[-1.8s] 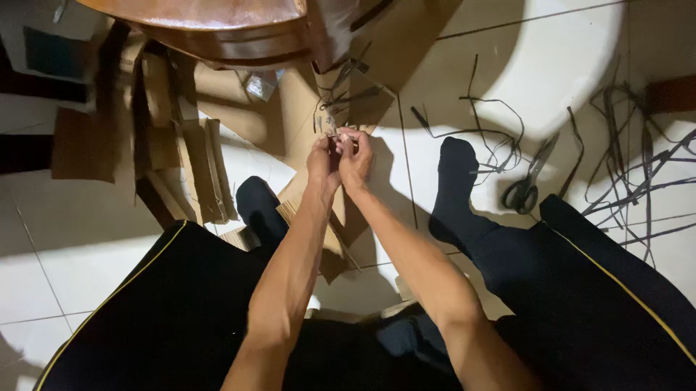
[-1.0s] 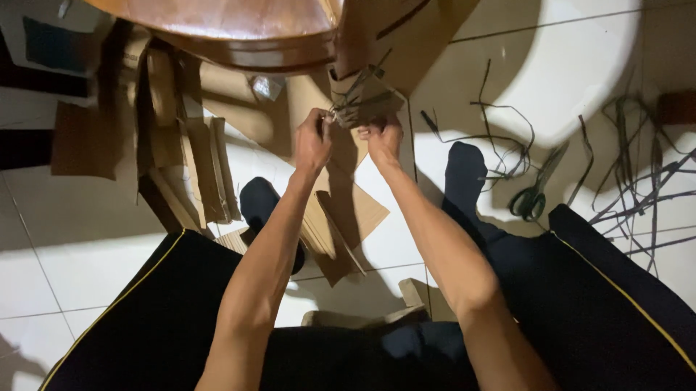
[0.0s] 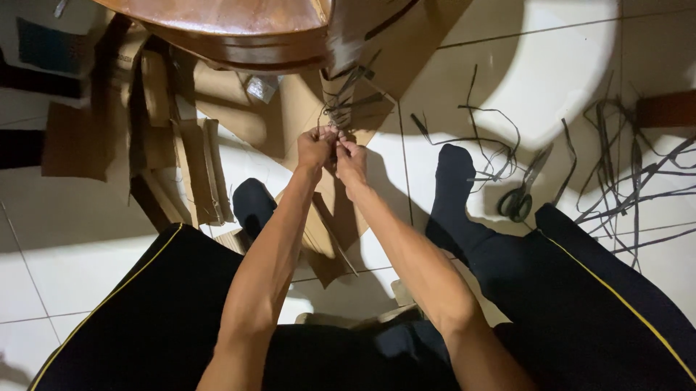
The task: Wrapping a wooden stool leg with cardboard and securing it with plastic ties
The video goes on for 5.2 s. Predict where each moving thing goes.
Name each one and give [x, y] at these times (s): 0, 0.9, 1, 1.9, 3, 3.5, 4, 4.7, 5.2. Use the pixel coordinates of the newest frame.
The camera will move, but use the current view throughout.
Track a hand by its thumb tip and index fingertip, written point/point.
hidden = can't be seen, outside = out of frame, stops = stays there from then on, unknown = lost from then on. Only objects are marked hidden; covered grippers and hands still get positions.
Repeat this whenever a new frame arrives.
left hand: [336, 135]/[336, 132] [335, 134]/[332, 132] [335, 136]/[334, 133] [321, 133]/[332, 133] [325, 130]/[323, 132] [309, 159]/[302, 157] [298, 187]/[283, 180] [326, 249]/[307, 227] outside
right hand: [339, 143]/[337, 144] [339, 133]/[342, 130] [339, 132]/[342, 129] [336, 134]/[334, 131] [351, 131]/[350, 141] [383, 172]/[386, 166] [391, 190]/[395, 180] [352, 212]/[351, 200] [407, 262]/[404, 221]

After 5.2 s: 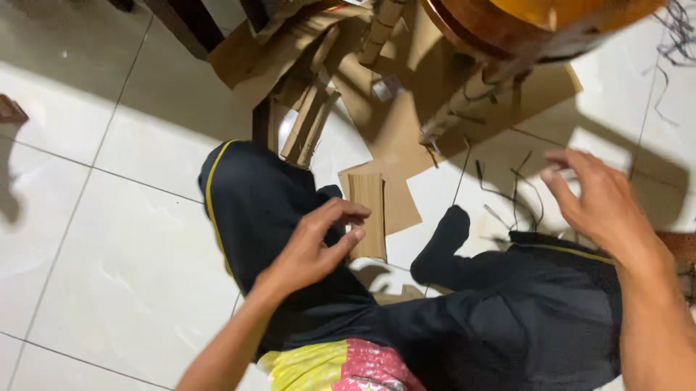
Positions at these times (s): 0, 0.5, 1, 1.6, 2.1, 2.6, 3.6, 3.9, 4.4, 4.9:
large creased cardboard sheet: [272, 52] [272, 52] [270, 47] [252, 43] [266, 38] [256, 108] [367, 174] [361, 165] [316, 158] [326, 175]
left hand: [359, 234]/[366, 215] [314, 112]/[318, 106] [267, 99]/[262, 91] [218, 52]/[222, 42] [224, 45]/[229, 26] [189, 87]/[197, 71] [317, 142]/[307, 133] [322, 149]/[319, 143] [274, 150]/[270, 145] [287, 158]/[281, 152]
right hand: [550, 174]/[551, 155] [496, 174]/[495, 151] [518, 188]/[526, 169] [526, 206]/[529, 176] [521, 210]/[527, 182] [407, 185]/[374, 193] [400, 183]/[418, 178] [394, 192]/[400, 181] [376, 192]/[363, 200] [394, 196]/[369, 197]

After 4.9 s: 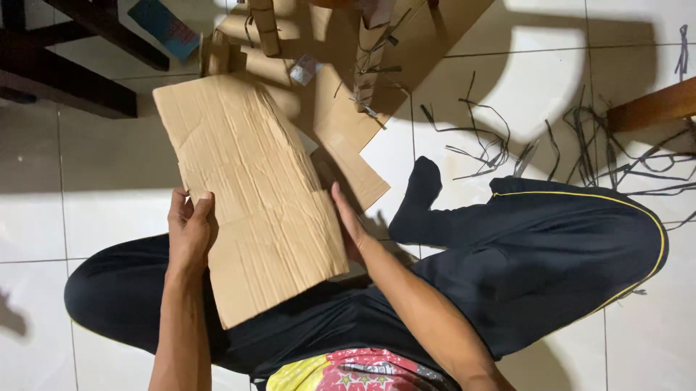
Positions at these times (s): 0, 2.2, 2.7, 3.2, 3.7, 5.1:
large creased cardboard sheet: [256, 195] hidden hidden hidden hidden outside
black plastic tie: hidden [591, 210] [587, 204] [623, 198] [695, 144] hidden
right hand: [342, 184]/[326, 191] [566, 210]/[572, 216] [560, 203]/[565, 216] [605, 211]/[600, 214] outside unknown

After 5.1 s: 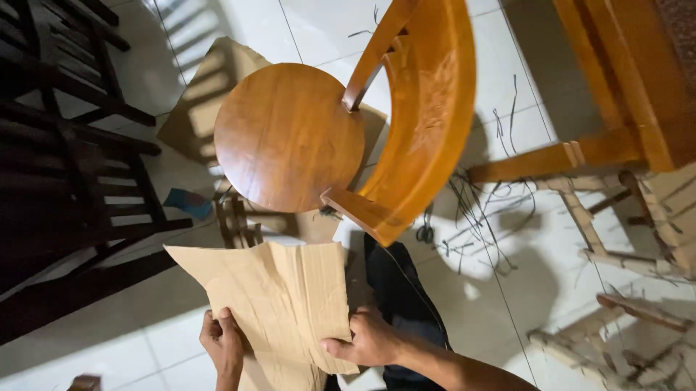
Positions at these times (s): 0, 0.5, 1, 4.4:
wooden chair with round seat: [310, 139] [310, 139] [310, 139] [270, 148]
large creased cardboard sheet: [277, 304] [389, 124] [432, 87] [438, 76]
left hand: [224, 310]/[232, 314] [307, 163]/[251, 132] [454, 179]/[438, 121] [252, 205]/[247, 219]
right hand: [326, 344]/[337, 340] [488, 134]/[470, 141] [485, 90]/[475, 106] [454, 33]/[450, 42]

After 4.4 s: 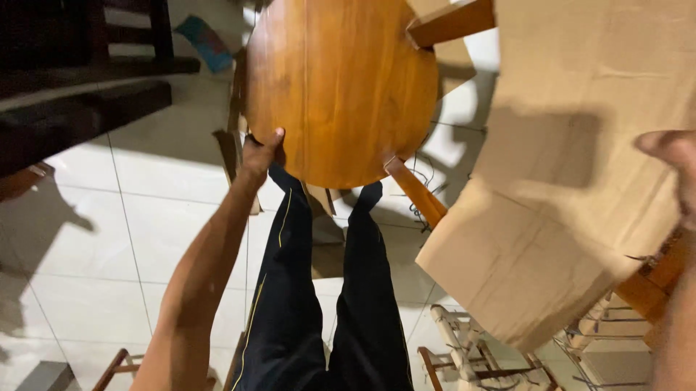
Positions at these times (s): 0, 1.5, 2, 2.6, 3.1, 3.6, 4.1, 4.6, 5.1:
large creased cardboard sheet: [582, 163] [578, 216] [595, 220] [686, 209] [622, 127] [613, 135] [557, 89] [552, 84] [547, 83]
black plastic tie: hidden hidden hidden hidden hidden hidden [452, 10] [427, 40] [405, 26]
left hand: [286, 128]/[271, 131] [578, 263]/[637, 206] [563, 259]/[637, 227] [580, 271]/[663, 218] [623, 289]/[656, 198] [624, 37]/[532, 29] outside/[483, 12] [488, 10]/[480, 33] [473, 16]/[465, 23]

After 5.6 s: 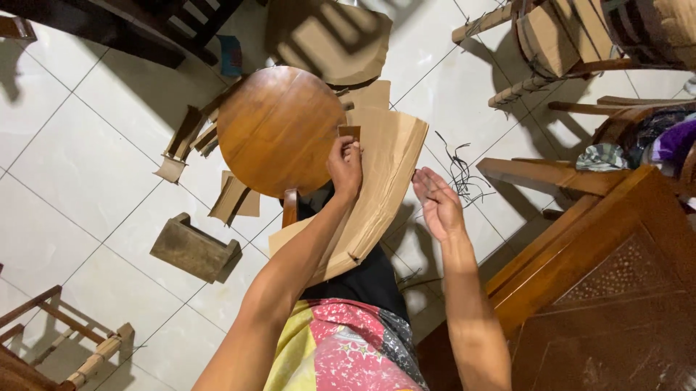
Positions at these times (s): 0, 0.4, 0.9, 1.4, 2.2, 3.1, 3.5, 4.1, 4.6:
large creased cardboard sheet: [370, 195] [370, 223] [354, 247] [344, 270] [435, 264] stops
black plastic tie: [422, 182] [431, 177] [402, 146] [396, 150] [411, 165] [414, 161] [413, 159] [403, 159] [419, 138]
left hand: [357, 145]/[356, 139] [365, 153]/[366, 148] [383, 162]/[385, 158] [397, 169]/[400, 163] [405, 159]/[393, 161] [373, 131]/[378, 139] [370, 136]/[371, 145] [370, 140]/[372, 148] [422, 146]/[422, 151]
right hand: [429, 189]/[426, 168] [448, 181]/[440, 178] [405, 150]/[401, 156] [399, 155]/[395, 150] [416, 168]/[408, 163] [432, 165]/[430, 168] [426, 173]/[425, 173] [419, 157]/[414, 162] [414, 159]/[408, 156]

